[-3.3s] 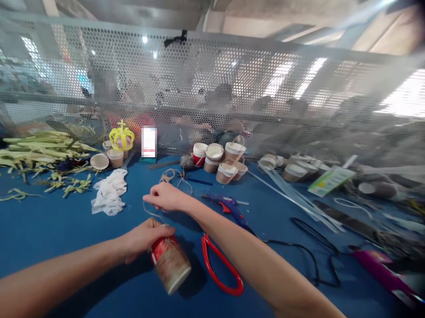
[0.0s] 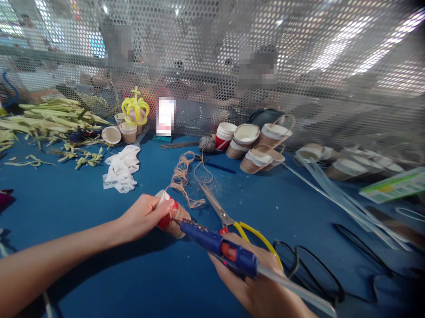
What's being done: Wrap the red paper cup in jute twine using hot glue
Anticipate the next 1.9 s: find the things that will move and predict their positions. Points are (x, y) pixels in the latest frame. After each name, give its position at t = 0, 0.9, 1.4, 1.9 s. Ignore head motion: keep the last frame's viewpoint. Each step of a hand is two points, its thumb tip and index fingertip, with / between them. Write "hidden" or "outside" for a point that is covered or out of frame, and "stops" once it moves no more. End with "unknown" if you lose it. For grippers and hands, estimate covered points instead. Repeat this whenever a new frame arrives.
blue hot glue gun: (222, 249) (223, 248) (228, 240) (228, 240)
right hand: (213, 253)/(217, 259) (216, 248)/(211, 251) (225, 259)/(207, 249) (242, 260)/(216, 255)

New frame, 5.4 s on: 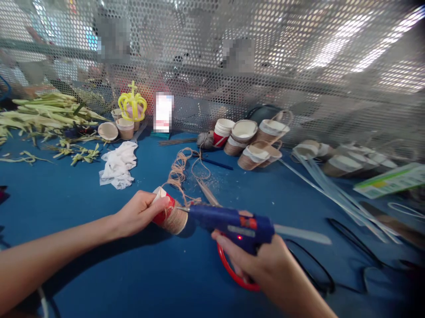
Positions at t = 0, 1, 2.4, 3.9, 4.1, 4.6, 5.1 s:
red paper cup partly wrapped in twine: (171, 214) (170, 214) (173, 221) (173, 224) (172, 226) (172, 228) (166, 204)
blue hot glue gun: hidden (241, 190) (248, 199) stops
left hand: (169, 199)/(174, 219) (167, 199)/(157, 221) (173, 220)/(161, 235) (170, 204)/(166, 226) (169, 207)/(162, 228) (167, 212)/(148, 234) (165, 182)/(171, 201)

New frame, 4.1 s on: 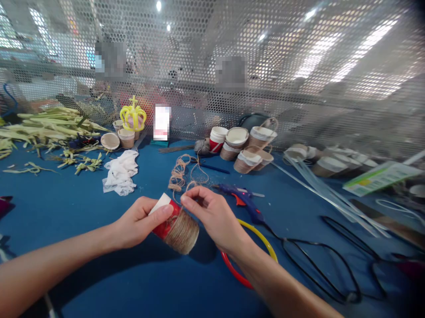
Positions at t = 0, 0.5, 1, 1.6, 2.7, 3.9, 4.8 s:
red paper cup partly wrapped in twine: (176, 226) (176, 227) (169, 206) (173, 204) (175, 204) (171, 226) (171, 223)
blue hot glue gun: (243, 197) (243, 197) (243, 197) (243, 197) (243, 197) hidden (248, 204)
left hand: (173, 208)/(166, 229) (170, 212)/(154, 235) (168, 185)/(173, 204) (175, 214)/(179, 206) (174, 213)/(178, 208) (176, 207)/(178, 220) (171, 202)/(171, 228)
right hand: (181, 197)/(184, 201) (179, 201)/(183, 205) (186, 190)/(175, 193) (181, 205)/(180, 195) (183, 211)/(183, 194) (206, 167)/(207, 180) (228, 217)/(229, 227)

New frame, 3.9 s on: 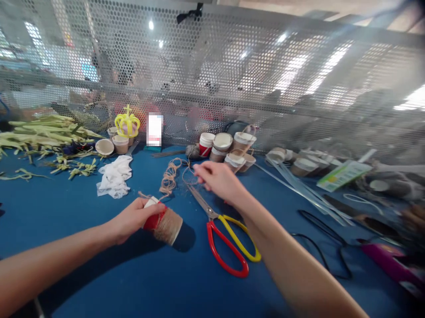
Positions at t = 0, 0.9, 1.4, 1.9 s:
blue hot glue gun: hidden (230, 198) (209, 229) (205, 238)
left hand: (168, 204)/(170, 217) (163, 200)/(164, 225) (162, 197)/(167, 220) (163, 197)/(170, 222)
right hand: (194, 167)/(196, 179) (214, 210)/(215, 219) (198, 238)/(196, 242) (198, 243)/(194, 247)

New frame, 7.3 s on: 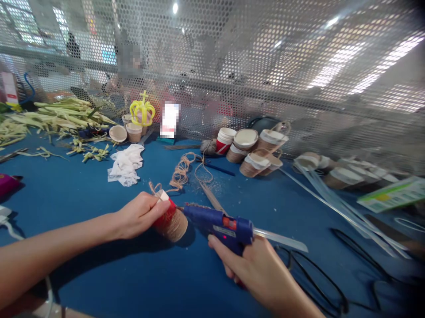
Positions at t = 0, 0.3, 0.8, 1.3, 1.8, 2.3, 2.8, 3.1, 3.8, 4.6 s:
red paper cup partly wrapped in twine: (170, 219) (170, 219) (170, 222) (174, 233) (174, 224) (174, 228) (175, 235) (176, 236) (175, 235) (175, 211)
blue hot glue gun: (222, 228) (237, 208) (251, 191) (256, 208) stops
left hand: (170, 202)/(159, 225) (169, 202)/(153, 220) (168, 205)/(151, 221) (171, 216)/(155, 229) (175, 204)/(168, 223) (177, 206)/(168, 225) (177, 213)/(168, 233) (175, 215)/(163, 235) (172, 220)/(153, 242) (173, 193)/(178, 204)
right hand: (208, 235)/(212, 241) (222, 215)/(230, 225) (247, 194)/(255, 206) (164, 208)/(164, 201) (192, 194)/(192, 198) (194, 194)/(196, 201) (191, 194)/(192, 203) (187, 197)/(189, 206) (180, 203)/(183, 211) (185, 226)/(186, 200)

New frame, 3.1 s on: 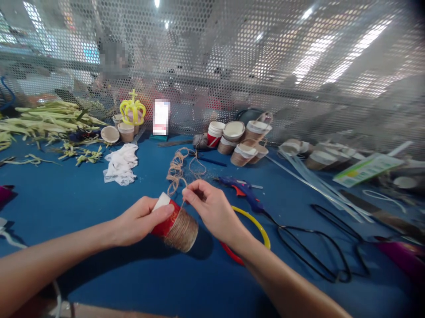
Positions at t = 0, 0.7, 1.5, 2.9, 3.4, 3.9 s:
red paper cup partly wrapped in twine: (176, 225) (175, 224) (173, 203) (178, 230) (171, 209) (172, 209)
blue hot glue gun: (244, 191) (244, 191) (244, 191) (244, 191) (244, 191) (251, 173)
left hand: (174, 206)/(164, 226) (171, 211)/(156, 233) (170, 186)/(176, 197) (179, 240)/(170, 240) (177, 216)/(177, 214) (177, 215)/(178, 216)
right hand: (184, 189)/(186, 197) (178, 196)/(181, 203) (183, 216)/(183, 192) (170, 173)/(157, 187) (233, 176)/(232, 178) (243, 188)/(244, 186)

